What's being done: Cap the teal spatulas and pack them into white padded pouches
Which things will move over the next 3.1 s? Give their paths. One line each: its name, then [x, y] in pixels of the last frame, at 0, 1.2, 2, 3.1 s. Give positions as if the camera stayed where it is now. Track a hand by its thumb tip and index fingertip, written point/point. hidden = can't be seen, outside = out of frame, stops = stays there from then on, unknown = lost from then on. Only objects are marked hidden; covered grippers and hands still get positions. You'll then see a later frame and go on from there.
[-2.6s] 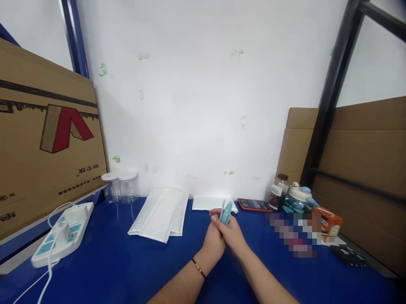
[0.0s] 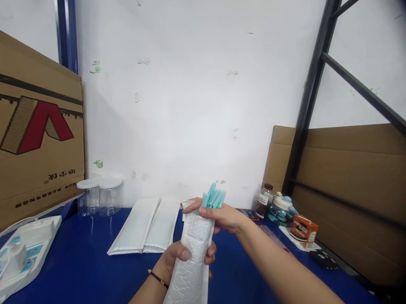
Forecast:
white padded pouch: [192, 260] [192, 262] [198, 217] [207, 211]
white padded pouch: [134, 226] [134, 226] [134, 226] [143, 215]
left hand: [188, 258]/[214, 237] [182, 252]/[214, 235] [190, 220]/[205, 225] [145, 215]/[138, 206]
right hand: [201, 211]/[189, 209] [213, 206]/[208, 200] [225, 199]/[221, 202] [225, 205]/[224, 199]

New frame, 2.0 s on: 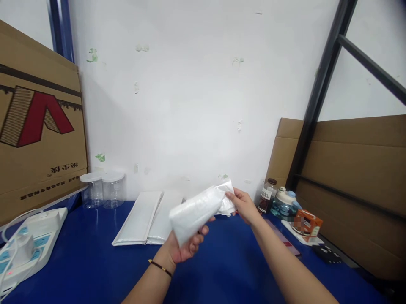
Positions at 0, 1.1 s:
white padded pouch: [200, 211] [209, 206]
white padded pouch: [138, 219] [146, 208]
left hand: [192, 214]/[208, 219] [148, 209]/[140, 199]

